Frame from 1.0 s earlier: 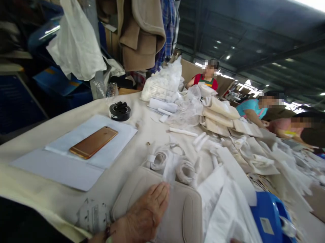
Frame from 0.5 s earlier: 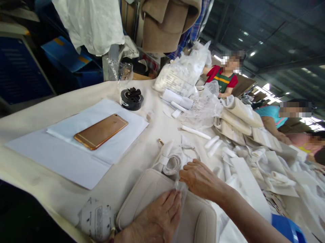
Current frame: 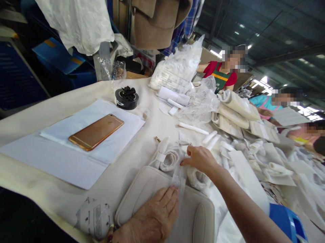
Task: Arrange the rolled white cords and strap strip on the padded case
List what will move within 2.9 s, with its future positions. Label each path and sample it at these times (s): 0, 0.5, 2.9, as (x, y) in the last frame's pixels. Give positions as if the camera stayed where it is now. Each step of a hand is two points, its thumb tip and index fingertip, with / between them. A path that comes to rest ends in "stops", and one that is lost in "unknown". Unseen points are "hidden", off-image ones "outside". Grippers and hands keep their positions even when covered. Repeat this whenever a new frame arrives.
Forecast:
left hand: (178, 219)/(180, 199) (169, 213)/(176, 204) (177, 217)/(192, 198)
right hand: (183, 162)/(186, 158) (180, 208)/(168, 193) unknown

